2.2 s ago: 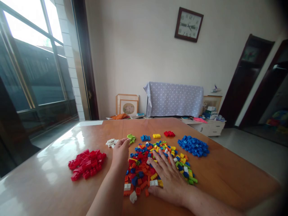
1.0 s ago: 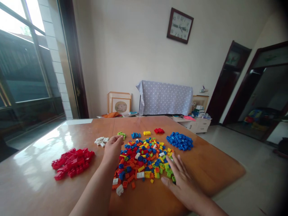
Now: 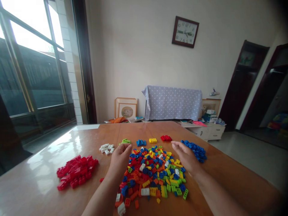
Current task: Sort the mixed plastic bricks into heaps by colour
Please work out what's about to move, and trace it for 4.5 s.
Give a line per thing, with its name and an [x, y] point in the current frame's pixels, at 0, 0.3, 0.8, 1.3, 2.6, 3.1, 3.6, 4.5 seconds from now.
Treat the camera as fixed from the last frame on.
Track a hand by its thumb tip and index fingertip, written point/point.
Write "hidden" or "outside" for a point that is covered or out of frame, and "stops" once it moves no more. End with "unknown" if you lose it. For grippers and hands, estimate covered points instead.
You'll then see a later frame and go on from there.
left hand: [134, 145]/[133, 149] [134, 145]/[132, 149] [135, 146]/[133, 150] [140, 157]/[139, 159] [122, 170]/[124, 163] [125, 166]/[126, 164] [125, 169]/[126, 168] [124, 170]/[127, 167]
right hand: [174, 145]/[170, 143] [169, 139]/[168, 142] [178, 179]/[182, 181] [166, 147]/[170, 153] [165, 151]/[170, 156] stops

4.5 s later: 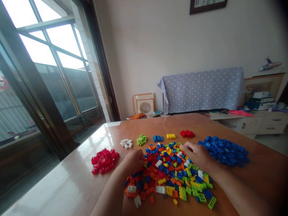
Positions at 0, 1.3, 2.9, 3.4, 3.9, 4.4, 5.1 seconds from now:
yellow brick: hidden [167, 158] [172, 136] hidden hidden hidden hidden
left hand: [140, 164]/[143, 161] [156, 161]/[159, 156] [144, 153]/[147, 151] [148, 162]/[153, 159] [148, 165]/[153, 167] [149, 166]/[151, 167] [149, 162]/[152, 161]
right hand: [182, 147]/[189, 154] [169, 160]/[172, 162] [174, 134]/[175, 137] [169, 151]/[165, 149] [168, 151]/[167, 153] [168, 151]/[168, 153] [162, 152]/[163, 152]

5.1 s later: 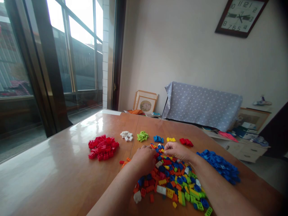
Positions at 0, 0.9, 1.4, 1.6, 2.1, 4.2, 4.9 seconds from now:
small yellow brick: hidden [158, 149] [164, 139] [174, 135] [173, 141] hidden hidden
left hand: [154, 159]/[155, 159] [155, 148]/[154, 151] [153, 145]/[152, 147] [152, 145]/[151, 147] [153, 146]/[152, 148] [158, 155]/[160, 156] [158, 159]/[160, 161]
right hand: [165, 153]/[166, 153] [160, 152]/[162, 152] [167, 142]/[168, 145] [175, 137]/[177, 141] [172, 138]/[175, 138] [196, 156]/[195, 156] [190, 157]/[189, 158]

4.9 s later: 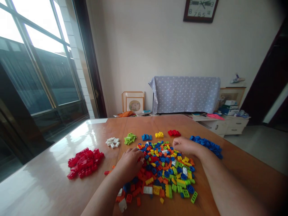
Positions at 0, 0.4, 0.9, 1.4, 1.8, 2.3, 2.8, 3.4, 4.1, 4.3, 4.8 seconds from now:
small yellow brick: hidden hidden hidden hidden [147, 151] [158, 132] [157, 135] [159, 135] hidden hidden hidden
left hand: [142, 161]/[145, 161] [145, 160]/[148, 161] [154, 165]/[151, 165] [148, 152]/[147, 158] [149, 150]/[146, 156] [138, 145]/[138, 148] [134, 145]/[136, 147] [135, 145]/[136, 147] [138, 147]/[138, 148] stops
right hand: [175, 149]/[175, 150] [174, 150]/[174, 151] [167, 152]/[168, 152] [160, 150]/[159, 151] [149, 154]/[149, 153] [158, 131]/[158, 132] [157, 133]/[158, 132] [162, 132]/[162, 133] unknown

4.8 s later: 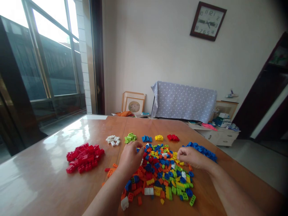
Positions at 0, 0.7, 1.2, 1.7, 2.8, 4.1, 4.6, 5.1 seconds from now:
left hand: [142, 148]/[142, 149] [138, 146]/[139, 147] [137, 147]/[139, 147] [137, 147]/[139, 147] [135, 145]/[137, 147] [148, 159]/[149, 160] [151, 163]/[151, 166] [153, 165]/[154, 165]
right hand: [179, 158]/[179, 159] [156, 136]/[159, 135] [155, 137]/[158, 134] unknown

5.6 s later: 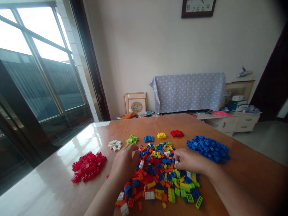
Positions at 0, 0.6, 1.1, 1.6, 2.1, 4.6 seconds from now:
small white brick: [176, 163] [156, 160] [115, 146] [116, 146] [117, 147] [116, 150]
left hand: [138, 151]/[139, 150] [161, 162]/[159, 163] [123, 146]/[120, 146] unknown
right hand: [178, 166]/[179, 163] [160, 166]/[159, 164] [163, 158]/[162, 159] [164, 156]/[163, 159] [166, 155]/[165, 158] [167, 155]/[167, 158]

